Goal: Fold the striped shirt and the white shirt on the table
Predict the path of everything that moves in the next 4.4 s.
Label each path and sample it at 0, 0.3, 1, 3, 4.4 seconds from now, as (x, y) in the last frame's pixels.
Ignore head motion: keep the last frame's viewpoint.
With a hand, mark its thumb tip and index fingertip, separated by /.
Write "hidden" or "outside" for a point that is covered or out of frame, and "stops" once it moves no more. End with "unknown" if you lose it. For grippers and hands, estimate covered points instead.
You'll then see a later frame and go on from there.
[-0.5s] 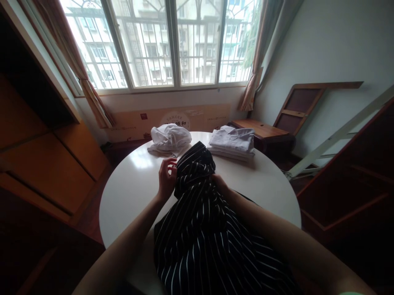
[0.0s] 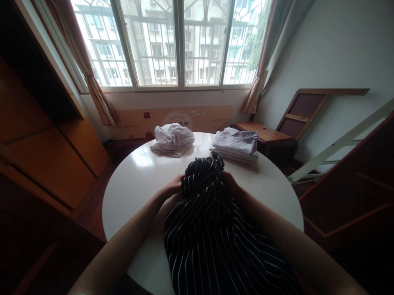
black shirt with white stripes: (211, 225) (208, 223) (208, 226) (210, 215) (216, 211)
left hand: (195, 186)/(194, 185) (180, 163)/(186, 165) (182, 179)/(184, 176) (178, 162)/(181, 164) (153, 165)/(155, 159)
right hand: (217, 169)/(211, 179) (211, 171)/(213, 166) (212, 180)/(215, 179) (210, 171)/(210, 157) (270, 155)/(271, 150)

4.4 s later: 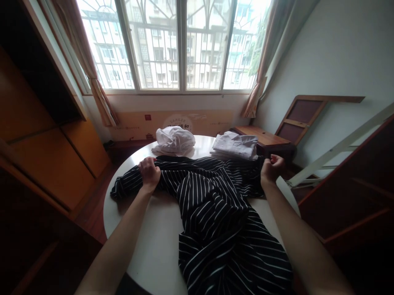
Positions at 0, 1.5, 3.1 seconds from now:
right hand: (268, 159)/(269, 154) (221, 172)/(222, 174) (231, 166)/(233, 168)

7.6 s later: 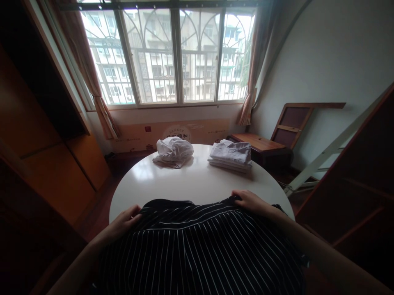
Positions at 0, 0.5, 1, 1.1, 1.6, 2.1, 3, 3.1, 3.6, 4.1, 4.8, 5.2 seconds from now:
black shirt with white stripes: (198, 250) (197, 220) (201, 221) (199, 222) (198, 223) (198, 222) (196, 219) (196, 219) (194, 216) stops
left hand: (144, 214)/(141, 218) (159, 152)/(158, 151) (165, 174)/(160, 176) (159, 178)/(154, 181) (137, 183)/(136, 184) unknown
right hand: (234, 200)/(233, 202) (245, 154)/(243, 154) (245, 170)/(243, 169) (245, 172)/(244, 172) (250, 172)/(251, 173) (249, 170)/(252, 174) (249, 164)/(250, 162) (245, 164)/(245, 162) (208, 174)/(211, 174) (211, 167)/(210, 164) (200, 172)/(205, 163) (198, 173)/(201, 169)

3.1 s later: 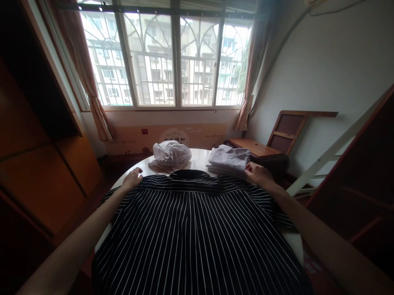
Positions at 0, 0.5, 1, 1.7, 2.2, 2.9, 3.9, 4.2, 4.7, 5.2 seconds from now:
black shirt with white stripes: (194, 231) (192, 227) stops
left hand: (141, 176)/(143, 174) (170, 179)/(169, 179) (171, 173)/(172, 173) (179, 177)/(175, 172) (174, 179)/(174, 177) (178, 181)/(176, 175) (163, 179)/(162, 175) (163, 179)/(162, 175) (161, 177)/(163, 175) (185, 190)/(185, 188)
right hand: (246, 171)/(246, 170) (207, 181)/(210, 181) (210, 173)/(208, 171) (198, 178)/(203, 169) (196, 180)/(200, 175) (193, 182)/(196, 175) (204, 177)/(203, 172) (189, 186)/(185, 183) (195, 186)/(186, 184) (193, 188)/(190, 187)

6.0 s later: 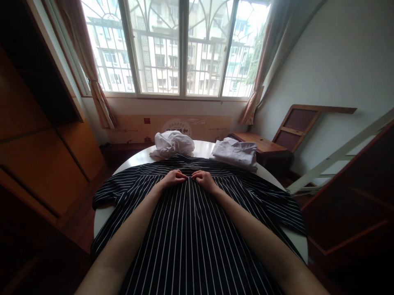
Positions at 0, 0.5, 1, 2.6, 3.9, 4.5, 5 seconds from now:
left hand: (185, 180)/(188, 179) (184, 178)/(187, 178) (184, 178)/(187, 174) (156, 169)/(157, 170) (114, 201)/(111, 209) (140, 193)/(156, 179) (125, 194)/(127, 195)
right hand: (197, 178)/(190, 179) (196, 178)/(191, 180) (198, 177)/(191, 177) (189, 183)/(187, 177) (192, 183)/(187, 180) (195, 174)/(191, 172) (190, 182)/(190, 180)

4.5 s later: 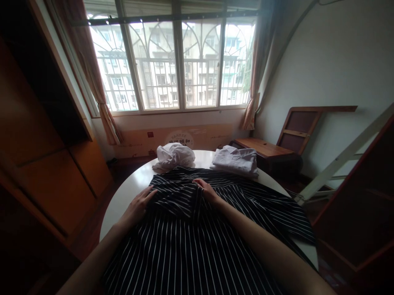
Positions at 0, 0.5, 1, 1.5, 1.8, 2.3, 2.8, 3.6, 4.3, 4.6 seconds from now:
left hand: (143, 206)/(158, 191) (129, 208)/(130, 209) (126, 209)/(129, 210) (127, 209)/(126, 211) (127, 208)/(127, 211) (126, 207)/(126, 211) (123, 206)/(128, 202) (121, 214)/(134, 202) (119, 216)/(124, 214) (117, 210)/(122, 214)
right hand: (195, 184)/(192, 182) (191, 192)/(191, 191) (189, 215)/(179, 198) (185, 218)/(181, 213) (198, 188)/(199, 179) (199, 191)/(202, 180) (195, 192)/(198, 179) (181, 223)/(174, 215) (191, 223)/(187, 228) (189, 226)/(180, 232)

